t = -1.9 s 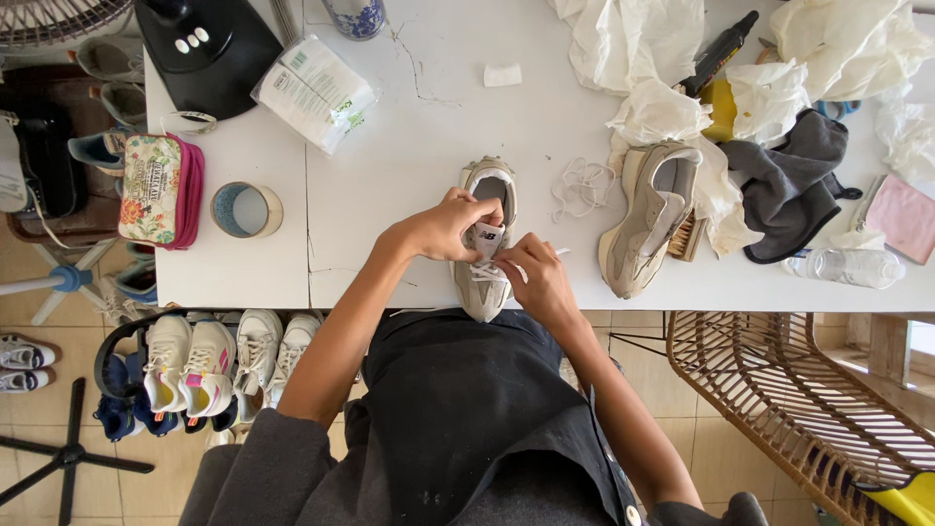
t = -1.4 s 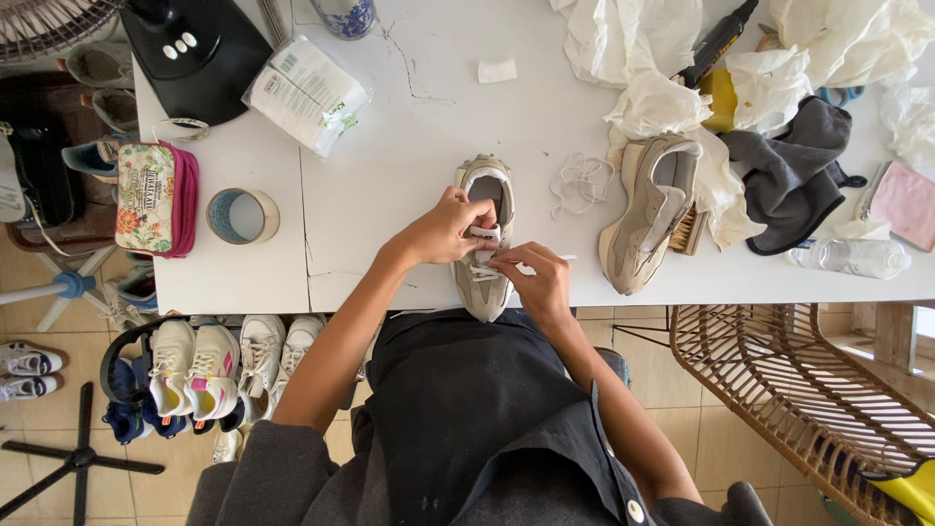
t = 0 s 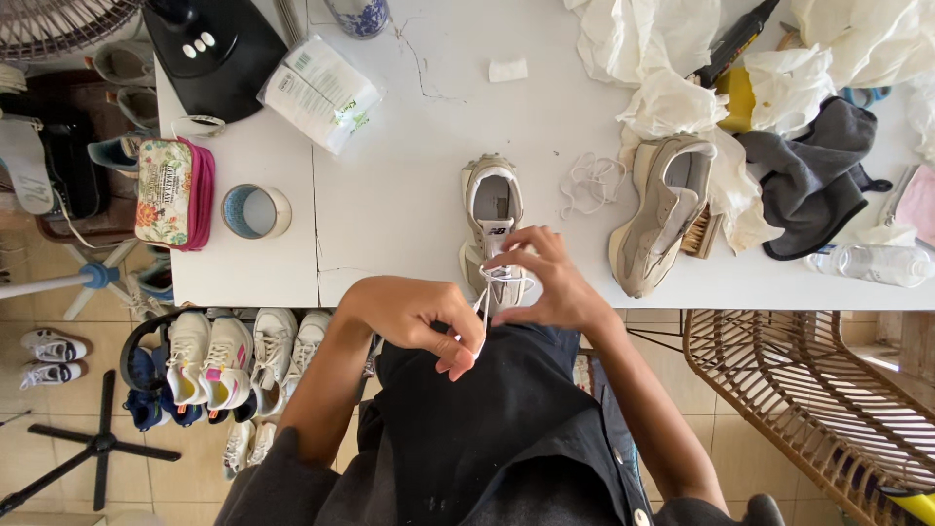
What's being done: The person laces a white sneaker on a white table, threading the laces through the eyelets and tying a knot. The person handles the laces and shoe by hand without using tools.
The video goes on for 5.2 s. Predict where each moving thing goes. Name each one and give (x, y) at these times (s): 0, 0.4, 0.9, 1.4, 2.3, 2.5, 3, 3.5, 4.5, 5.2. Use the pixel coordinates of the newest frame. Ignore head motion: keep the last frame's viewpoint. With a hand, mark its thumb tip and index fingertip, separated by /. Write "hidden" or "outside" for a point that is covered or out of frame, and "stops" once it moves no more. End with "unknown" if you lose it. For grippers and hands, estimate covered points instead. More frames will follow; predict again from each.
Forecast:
beige and white sneaker: (492, 234) (493, 233) (493, 233) (493, 233) (486, 232) (485, 231) (487, 231) (487, 231) (466, 227) (488, 226)
white shoelace: (492, 285) (494, 281) (502, 264) (500, 260) (490, 267) (489, 265) (486, 263) (481, 264) stops
left hand: (476, 367)/(453, 382) (469, 296)/(455, 320) (476, 265)/(471, 283) (495, 255)/(484, 269) (481, 259)/(474, 258) (480, 257)/(474, 259) (482, 261)/(473, 255) (475, 299)/(472, 321) (457, 299)/(438, 279) (411, 299)/(390, 325)
right hand: (488, 328)/(489, 267) (542, 242)/(534, 245) (545, 228)/(550, 230) (486, 264)/(486, 246) (494, 251)/(495, 249) (491, 252)/(494, 250) (482, 251)/(487, 250) (478, 268)/(494, 261) (480, 252)/(476, 228) (486, 219)/(493, 207)

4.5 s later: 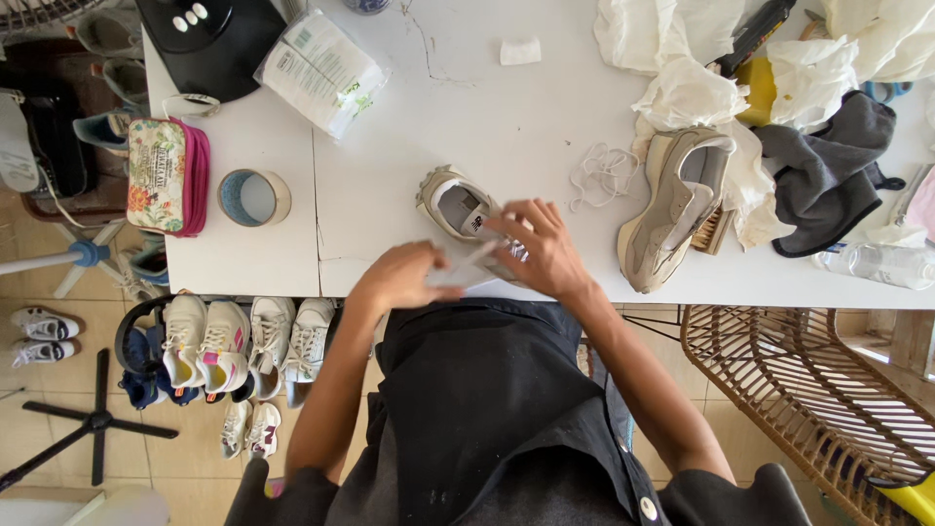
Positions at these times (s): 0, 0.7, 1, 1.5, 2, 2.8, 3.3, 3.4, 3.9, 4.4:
beige and white sneaker: (476, 224) (497, 221) (497, 222) (505, 232) stops
white shoelace: (482, 260) (484, 263) (499, 260) (494, 258) (494, 256) (485, 265) (494, 271) (498, 263) stops
left hand: (465, 296)/(444, 274) (416, 293)/(394, 319) (450, 270)/(417, 218) (450, 256)/(439, 272) (462, 237)/(454, 246) (431, 233)/(424, 239) (504, 289)/(503, 281) (491, 270)/(491, 266) (491, 259)/(486, 262) (490, 257)/(489, 258)
right hand: (489, 248)/(486, 224) (495, 214)/(503, 201) (508, 221)/(509, 210) (518, 226)/(519, 218) (504, 271)/(510, 267) (534, 306)/(528, 318) (503, 283)/(506, 284) (514, 246)/(517, 223) (507, 231)/(517, 232) (508, 229)/(517, 235)

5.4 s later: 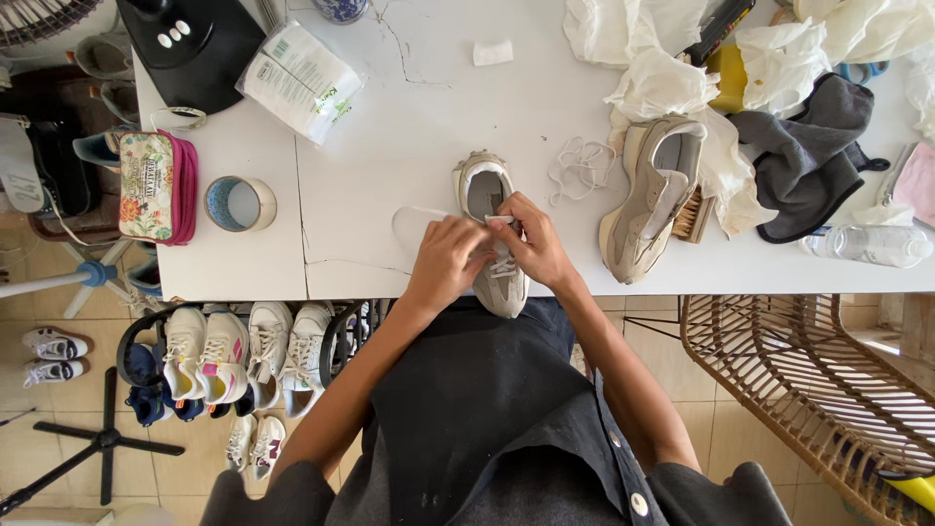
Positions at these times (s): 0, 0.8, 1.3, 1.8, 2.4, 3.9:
left hand: (497, 252)/(491, 241) (501, 273)/(493, 246) (484, 276)/(483, 247) (499, 256)/(506, 238) (512, 250)/(506, 241) (500, 267)/(500, 264)
right hand: (491, 221)/(501, 229) (511, 263)/(512, 257) (529, 252)/(525, 251) (497, 270)/(517, 258) (502, 274)/(518, 265) (509, 263)/(508, 269)

